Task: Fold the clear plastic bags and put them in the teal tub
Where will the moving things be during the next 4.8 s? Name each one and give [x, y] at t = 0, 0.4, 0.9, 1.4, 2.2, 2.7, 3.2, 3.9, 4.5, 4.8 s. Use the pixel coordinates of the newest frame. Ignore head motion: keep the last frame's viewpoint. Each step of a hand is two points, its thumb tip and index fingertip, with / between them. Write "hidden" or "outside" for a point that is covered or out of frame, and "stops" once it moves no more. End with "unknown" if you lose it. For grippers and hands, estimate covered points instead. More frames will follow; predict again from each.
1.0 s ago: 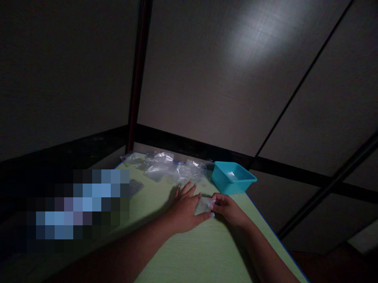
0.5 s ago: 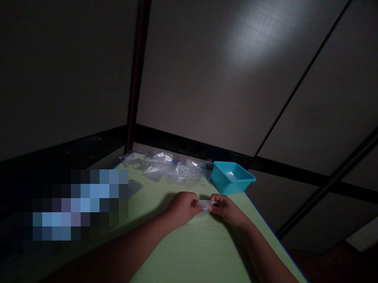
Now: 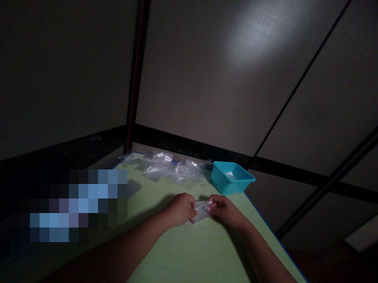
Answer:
left hand: [195, 213]/[195, 214] [199, 200]/[193, 210] [193, 190]/[189, 200] [191, 194]/[189, 199] [197, 208]/[198, 200] [199, 224]/[195, 210] [199, 227]/[194, 210] [202, 233]/[196, 211] [205, 233]/[201, 204] [205, 233]/[202, 204]
right hand: [208, 209]/[209, 208] [206, 207]/[210, 213] [205, 206]/[208, 210] [203, 204]/[206, 209] [201, 205]/[204, 203] [201, 205]/[203, 202] [203, 206]/[202, 201] [204, 207]/[202, 201] [203, 208]/[202, 201] [205, 203]/[203, 201]

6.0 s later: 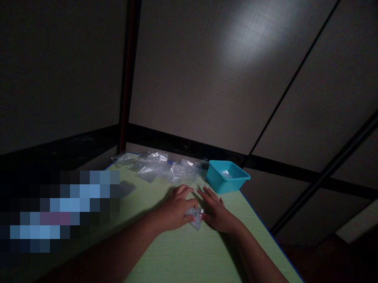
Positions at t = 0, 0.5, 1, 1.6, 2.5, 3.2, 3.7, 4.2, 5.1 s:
folded clear plastic bag: [196, 218] [196, 213] [193, 211] [194, 213] [194, 212] [193, 210] [193, 211] [191, 209] [189, 215]
left hand: [195, 220]/[196, 208] [192, 212]/[195, 204] [189, 217]/[195, 201] [191, 221]/[193, 203] [192, 223]/[193, 201] [192, 221]/[193, 199] [190, 214]/[193, 199] [191, 216]/[189, 195] [181, 184]/[185, 177]
right hand: [202, 216]/[200, 191] [204, 204]/[203, 203] [201, 220]/[202, 209] [201, 218]/[200, 206] [201, 219]/[200, 203] [201, 220]/[198, 195] [199, 215]/[196, 194] [198, 213]/[194, 194] [185, 223]/[182, 199]

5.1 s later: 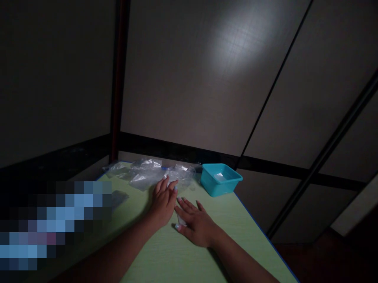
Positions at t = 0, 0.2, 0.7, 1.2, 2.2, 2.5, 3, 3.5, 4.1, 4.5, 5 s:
folded clear plastic bag: [181, 221] [180, 223] [175, 214] [179, 215] [186, 217] stops
left hand: [173, 190]/[178, 182] [173, 190]/[177, 182] [170, 187]/[172, 178] [172, 188]/[174, 179] [166, 187]/[164, 175] [166, 186]/[164, 174] [163, 185]/[160, 173] [164, 191]/[165, 176] [160, 191]/[162, 190] [158, 196]/[160, 197] [170, 198]/[170, 194]
right hand: [178, 230]/[175, 205] [176, 231]/[173, 207] [173, 205]/[174, 188] [168, 212]/[169, 193] [203, 189]/[197, 180] [191, 188]/[187, 182] [173, 197]/[180, 187] [175, 197]/[181, 185] [183, 197]/[184, 197] [181, 203]/[180, 199] [189, 195]/[192, 195]

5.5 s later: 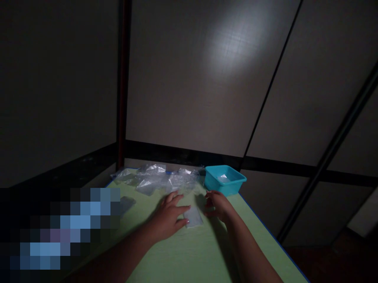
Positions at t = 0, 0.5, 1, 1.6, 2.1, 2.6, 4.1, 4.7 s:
folded clear plastic bag: [193, 217] [193, 217] [190, 214] [188, 213] [184, 216] [185, 212] [194, 193] [236, 174]
left hand: [187, 221]/[192, 208] [185, 224]/[188, 213] [185, 223]/[186, 211] [180, 209]/[184, 196] [181, 200]/[184, 196] [185, 204]/[187, 206] [181, 193]/[180, 197] [178, 191]/[180, 198]
right hand: [207, 191]/[205, 196] [207, 192]/[203, 196] [202, 193]/[201, 197] [194, 210]/[195, 210] [189, 209]/[191, 210] [191, 204]/[193, 205] [200, 192]/[203, 194] [234, 180]/[236, 180]

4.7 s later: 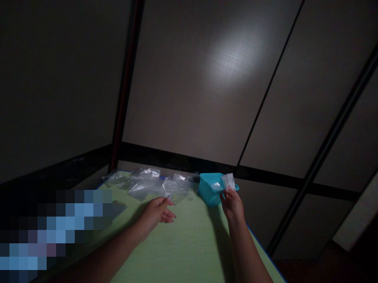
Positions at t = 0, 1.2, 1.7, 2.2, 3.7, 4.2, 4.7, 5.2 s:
folded clear plastic bag: [229, 182] [184, 242] [234, 212] [204, 211] [204, 222] [204, 221] [204, 219] [202, 225]
teal plastic tub: [215, 189] [204, 227] [202, 231] [201, 228] [196, 226] stops
left hand: [171, 197]/[172, 205] [176, 199]/[176, 197] [178, 204]/[179, 197] stops
right hand: [227, 188]/[229, 189] [196, 245]/[199, 246] [240, 212]/[241, 216] [209, 204]/[215, 208] [213, 214]/[208, 205] [212, 216]/[204, 206] [213, 213]/[205, 208] [210, 216]/[206, 217]

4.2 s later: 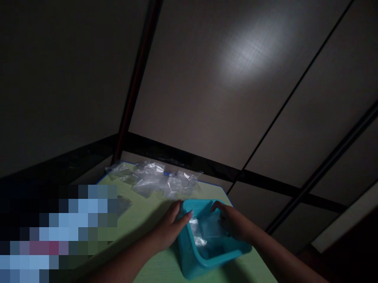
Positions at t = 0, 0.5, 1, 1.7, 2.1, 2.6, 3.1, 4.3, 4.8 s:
folded clear plastic bag: [213, 226] [212, 225] [209, 230] [207, 230] [206, 229] [207, 229] [204, 234] [205, 242] [207, 230]
teal plastic tub: [213, 238] [213, 238] [210, 238] [209, 238] [209, 238] [210, 238] [209, 238] [210, 237] [206, 234]
left hand: [190, 212]/[190, 202] [190, 212]/[189, 202] [190, 212]/[189, 203] [190, 212]/[189, 204] [190, 212]/[190, 203] [187, 211]/[189, 200] [182, 206]/[188, 201] [183, 206]/[189, 199] [180, 203]/[186, 199]
right hand: [221, 223]/[212, 211] [222, 220]/[213, 213] [219, 222]/[213, 222] [212, 227]/[207, 224] [209, 234]/[204, 225] [212, 223]/[205, 218] [202, 249]/[196, 242] [198, 233]/[195, 228] [205, 229]/[197, 223]

